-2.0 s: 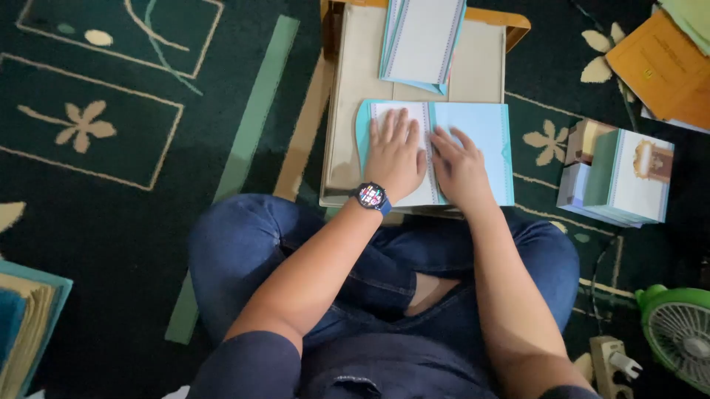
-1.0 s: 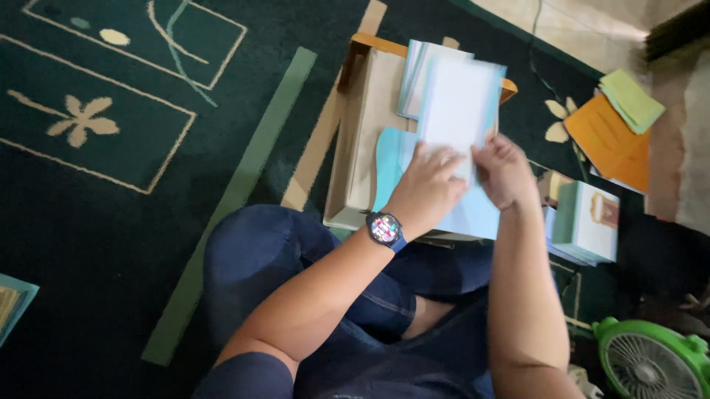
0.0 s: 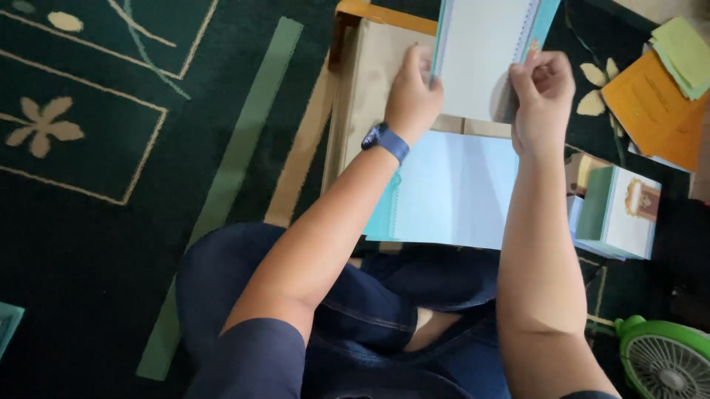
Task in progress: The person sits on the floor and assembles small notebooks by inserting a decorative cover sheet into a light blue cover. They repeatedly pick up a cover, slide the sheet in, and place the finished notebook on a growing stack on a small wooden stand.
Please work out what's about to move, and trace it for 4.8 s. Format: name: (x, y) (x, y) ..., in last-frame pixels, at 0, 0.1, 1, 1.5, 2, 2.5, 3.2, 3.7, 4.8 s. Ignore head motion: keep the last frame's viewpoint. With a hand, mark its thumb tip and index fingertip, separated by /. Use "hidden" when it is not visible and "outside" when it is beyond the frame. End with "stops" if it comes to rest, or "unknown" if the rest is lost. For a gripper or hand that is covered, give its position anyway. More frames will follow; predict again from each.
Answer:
stack of folded invitation cards: (488, 55) (496, 59) (481, 64) (450, 58) (436, 59) stops
blue and white folding card: (453, 188) (453, 188) (453, 188) (453, 188) (453, 188) (477, 208) (465, 213) (464, 211) (473, 219)
left hand: (436, 83)/(430, 53) (462, 82)/(429, 36) (436, 79)/(422, 49) (449, 126)/(434, 88) (451, 135)/(444, 130) (466, 257)/(460, 219) (440, 178)/(433, 172) (467, 203)/(443, 164) (419, 211)/(434, 199)
right hand: (518, 67)/(526, 65) (519, 77)/(546, 59) (472, 97)/(473, 79) (466, 72)/(488, 50) (492, 208)/(512, 191) (506, 226)/(525, 213) (478, 261)/(450, 224) (469, 222)/(481, 207) (488, 225)/(500, 230)

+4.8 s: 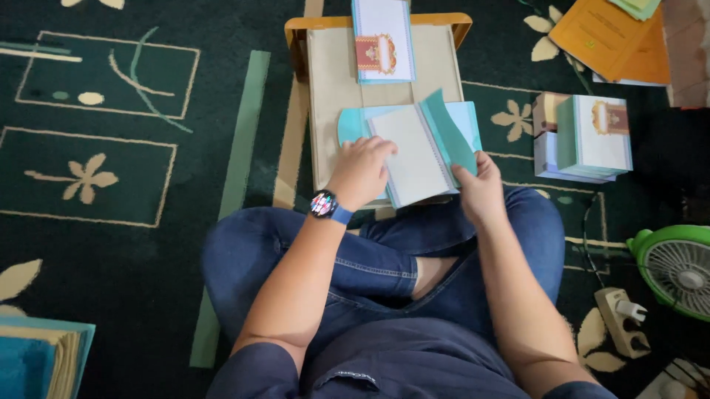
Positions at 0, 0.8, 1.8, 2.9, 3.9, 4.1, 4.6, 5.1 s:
blue and white folding card: (419, 153) (408, 147) (405, 104) (385, 32) stops
blue and white folding card: (372, 122) (372, 122) (372, 122) (372, 122) (387, 141) (393, 146) (389, 131) (411, 120)
left hand: (383, 166)/(393, 153) (403, 161)/(388, 122) (376, 131)/(390, 129) (406, 154)/(402, 136) (398, 131)/(403, 130) (392, 151)/(378, 110) (399, 146)/(416, 104) (381, 126)/(380, 127)
right hand: (453, 166)/(464, 166) (444, 180)/(458, 146) (430, 161)/(435, 138) (404, 38)/(433, 20) (427, 182)/(413, 164) (422, 172)/(430, 162) (439, 170)/(451, 119) (449, 159)/(459, 129)

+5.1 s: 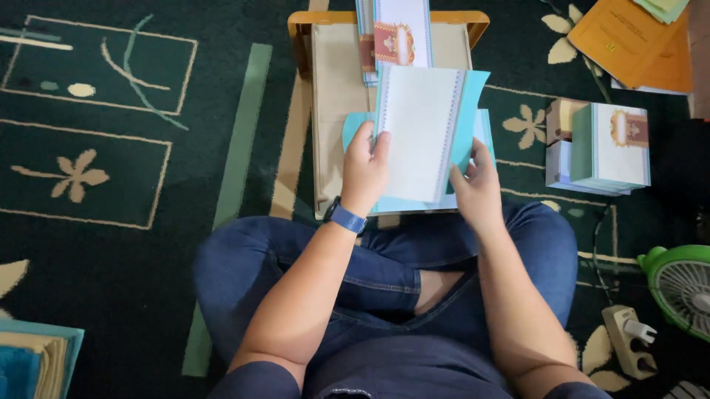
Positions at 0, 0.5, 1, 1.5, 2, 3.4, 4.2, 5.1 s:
blue and white folding card: (424, 135) (416, 142) (424, 123) (437, 142) (408, 22) (396, 35) stops
blue and white folding card: (405, 204) (405, 204) (405, 204) (405, 204) (405, 204) (407, 153) (427, 163) (438, 148)
left hand: (387, 133)/(386, 134) (374, 141)/(390, 136) (433, 171)/(439, 155) (417, 150)/(413, 159) (394, 153)/(398, 135) (401, 134)/(391, 119) (426, 150)/(418, 149) (397, 141)/(410, 133)
right hand: (453, 169)/(466, 139) (486, 158)/(442, 162) (473, 210)/(459, 131) (445, 152)/(454, 150) (426, 16)/outside (440, 192)/(419, 176) (465, 165)/(463, 153) (485, 180)/(450, 170)

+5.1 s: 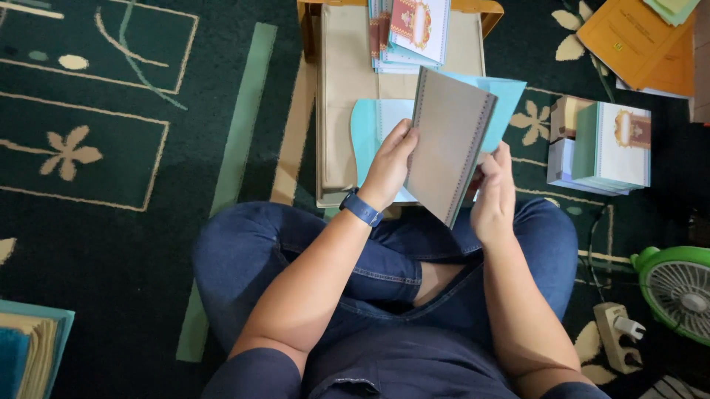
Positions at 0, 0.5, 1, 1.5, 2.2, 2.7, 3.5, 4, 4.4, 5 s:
stack of folded invitation cards: (380, 35) (380, 35) (380, 35) (408, 27) (466, 101) (463, 108) (470, 69) (405, 20) (395, 32) (395, 32)
blue and white folding card: (455, 142) (447, 113) (460, 36) (403, 2) hidden hidden hidden hidden hidden hidden
blue and white folding card: (383, 127) (383, 127) (383, 127) (383, 127) (383, 127) (383, 127) (383, 127) (383, 127) (383, 127) (472, 163)
left hand: (410, 133)/(424, 125) (430, 141)/(442, 137) (404, 37)/(396, 18) (378, 15)/(379, 13) (436, 96)/(434, 72) (426, 107)/(451, 75) (423, 105)/(414, 83) (403, 127)/(395, 101) (427, 155)/(422, 153) (432, 147)/(419, 150)
right hand: (503, 179)/(464, 165) (465, 192)/(499, 128) (484, 38)/(490, 23) (423, 16)/(429, 8) (474, 106)/(505, 76) (478, 113)/(477, 77) (472, 91)/(481, 62) (435, 22)/outside (469, 175)/(485, 161) (448, 204)/(460, 171)

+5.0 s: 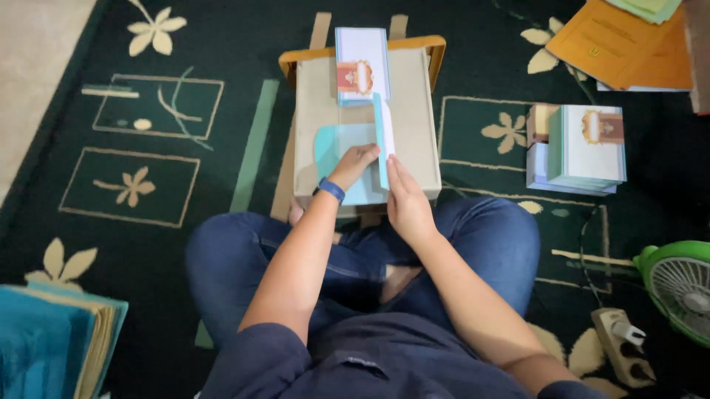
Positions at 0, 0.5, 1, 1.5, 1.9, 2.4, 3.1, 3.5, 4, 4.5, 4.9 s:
blue and white folding card: (383, 146) (385, 147) (376, 142) (361, 143) (364, 137) (376, 109) (363, 121) (350, 98) (356, 85) (343, 50) (343, 50)
left hand: (383, 146)/(384, 153) (382, 161)/(380, 156) (382, 157)/(381, 148) (350, 142)/(333, 101) (349, 138)/(331, 101) (346, 115)/(338, 105) (351, 125)/(344, 110) (356, 131)/(372, 133) (326, 129)/(314, 118) (349, 153)/(345, 135) (356, 151)/(363, 141)
right hand: (390, 191)/(387, 158) (407, 190)/(420, 157) (373, 170)/(380, 145) (379, 171)/(396, 147) (379, 162)/(383, 162) (417, 119)/(455, 63) (397, 128)/(384, 146) (353, 158)/(353, 126) (378, 102)/(383, 91) (370, 69)/(387, 55) (414, 169)/(435, 161)

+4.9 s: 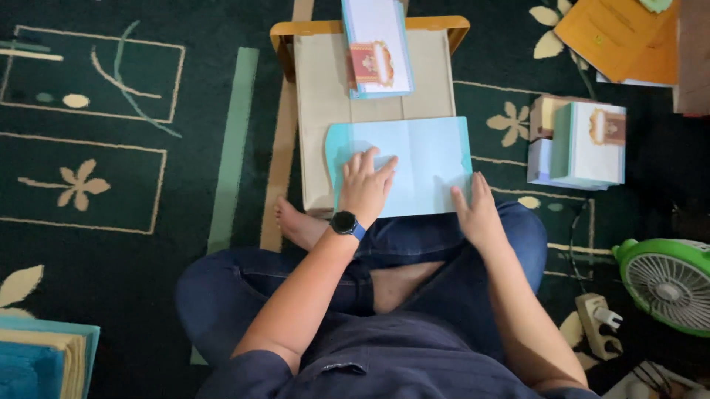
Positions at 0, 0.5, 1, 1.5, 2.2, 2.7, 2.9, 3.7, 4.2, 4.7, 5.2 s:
blue and white folding card: (402, 166) (400, 171) (396, 165) (391, 164) (417, 160) (416, 178) (410, 177) (430, 174) (411, 157) (393, 34) (372, 53)
left hand: (391, 172)/(398, 160) (406, 169)/(401, 169) (411, 164)/(406, 165) (386, 178)/(383, 146) (378, 148)/(372, 130) (383, 162)/(382, 146) (411, 172)/(369, 139) (413, 180)/(393, 142) (397, 170)/(411, 178) (373, 158)/(356, 138) (385, 163)/(370, 133)
right hand: (453, 189)/(471, 176) (466, 171)/(478, 158) (432, 178)/(417, 175) (415, 191)/(425, 172) (481, 172)/(484, 153) (442, 191)/(443, 194) (445, 191)/(427, 189) (488, 185)/(451, 146) (437, 184)/(453, 151) (405, 48)/(422, 23) (404, 73)/(425, 47)

